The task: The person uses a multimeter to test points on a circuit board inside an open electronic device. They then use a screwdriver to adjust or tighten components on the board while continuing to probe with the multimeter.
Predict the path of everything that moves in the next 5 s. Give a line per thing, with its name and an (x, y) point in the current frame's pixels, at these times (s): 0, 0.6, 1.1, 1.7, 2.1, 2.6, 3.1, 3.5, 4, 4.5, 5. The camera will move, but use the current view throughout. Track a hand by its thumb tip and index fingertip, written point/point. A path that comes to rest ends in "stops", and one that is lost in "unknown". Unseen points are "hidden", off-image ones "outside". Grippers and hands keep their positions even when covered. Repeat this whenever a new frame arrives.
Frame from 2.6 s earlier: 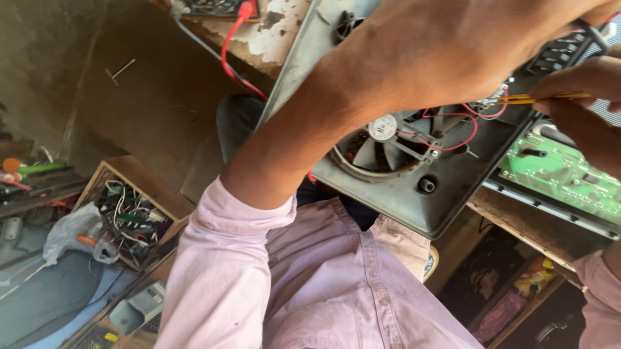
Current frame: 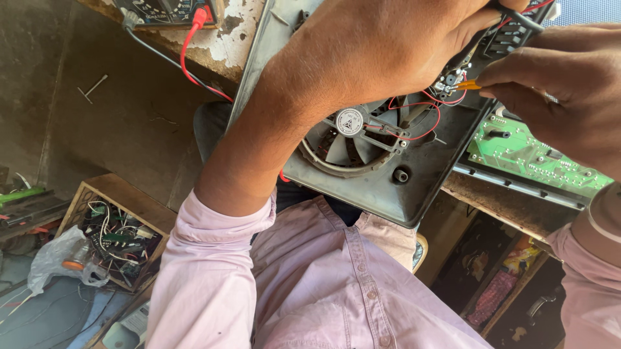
orange-handled tweezers: (469, 86) (482, 79) (485, 84) (502, 96) (503, 102) (498, 103) (494, 104) (491, 105) hidden hidden hidden
dark grey cable: (522, 19) (534, 6) (546, 19) (550, 42) (548, 51) (539, 50) (542, 55) (539, 54) (549, 47) (542, 52) (539, 54)
left hand: (506, 26)/outside (526, 13)/outside (521, 14)/outside (520, 33)/(537, 12) (518, 40)/(534, 17) (516, 43)/(529, 23) (522, 43)/(532, 27) (515, 43)/(529, 27) (516, 39)/(543, 17) (509, 39)/(535, 14) (506, 40)/(536, 18)
right hand: (483, 89)/(481, 78) (497, 78)/(495, 69) (499, 95)/(499, 79) (496, 117)/(509, 94) (490, 122)/(514, 103) (500, 121)/(500, 97) (507, 121)/(500, 101) (497, 115)/(501, 99) (518, 115)/(515, 88) (490, 107)/(511, 112) (489, 115)/(503, 97)

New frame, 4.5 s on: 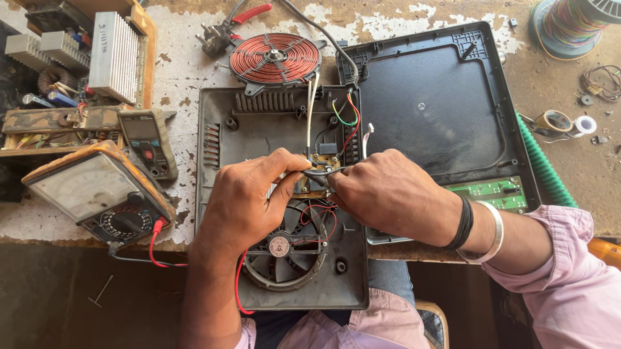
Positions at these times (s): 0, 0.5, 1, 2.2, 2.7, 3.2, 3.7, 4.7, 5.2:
left hand: (301, 175)/(300, 162) (301, 175)/(303, 163) (304, 174)/(304, 163) (307, 166)/(303, 162) stops
right hand: (337, 196)/(352, 191) (337, 202)/(340, 187) (351, 193)/(340, 183) (371, 203)/(344, 190) (345, 190)/(360, 184) (341, 193)/(347, 184) (343, 192)/(339, 174) (352, 190)/(332, 175) (344, 191)/(341, 177)

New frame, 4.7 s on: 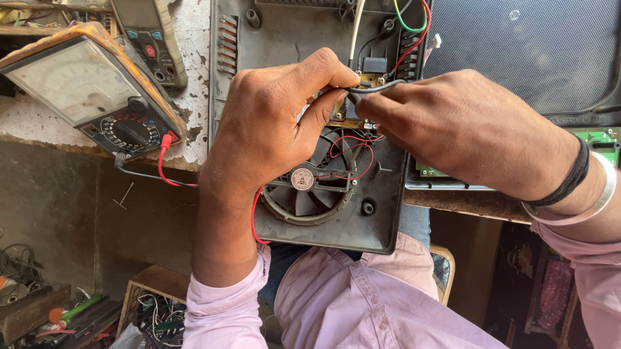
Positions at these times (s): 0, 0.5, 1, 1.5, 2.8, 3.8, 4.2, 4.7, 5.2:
right hand: (398, 132)/(375, 109) (388, 131)/(388, 112) (398, 127)/(392, 113) (408, 129)/(378, 108) (405, 127)/(401, 113) (390, 130)/(407, 119) (383, 126)/(415, 119) (396, 134)/(384, 116) (406, 134)/(389, 118)

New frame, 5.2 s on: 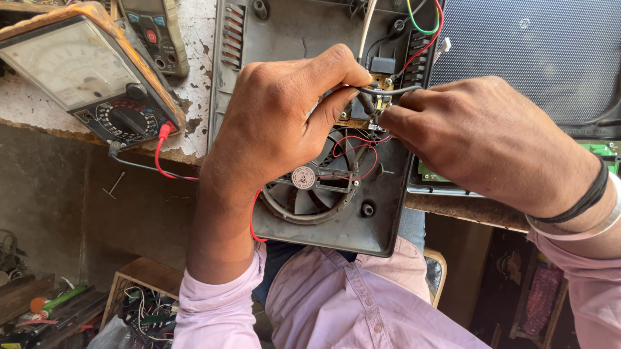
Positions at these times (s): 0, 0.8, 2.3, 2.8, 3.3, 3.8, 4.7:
dark grey cable: (385, 92) (384, 94) (371, 88) stops
left hand: (359, 88)/(351, 84) (352, 89)/(353, 82) (349, 88)/(340, 71) (347, 81)/(342, 67) (350, 81)/(340, 74) stops
right hand: (415, 137)/(398, 121) (410, 136)/(397, 118) (390, 129)/(397, 113) (391, 128)/(396, 115) stops

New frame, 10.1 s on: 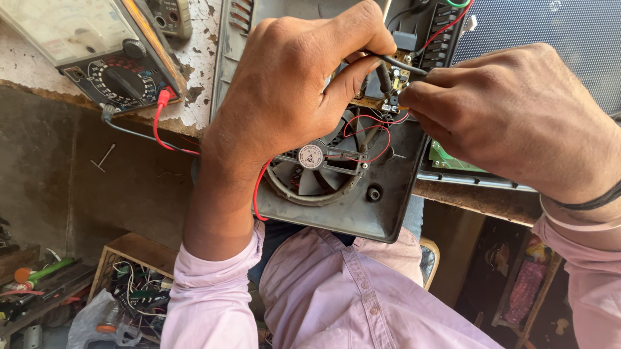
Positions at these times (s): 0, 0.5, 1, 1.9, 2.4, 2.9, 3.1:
right hand: (420, 117)/(421, 103) (423, 115)/(422, 101) (436, 121)/(404, 103) (417, 118)/(419, 101) (433, 122)/(403, 101) (428, 123)/(402, 98) (420, 124)/(403, 97)

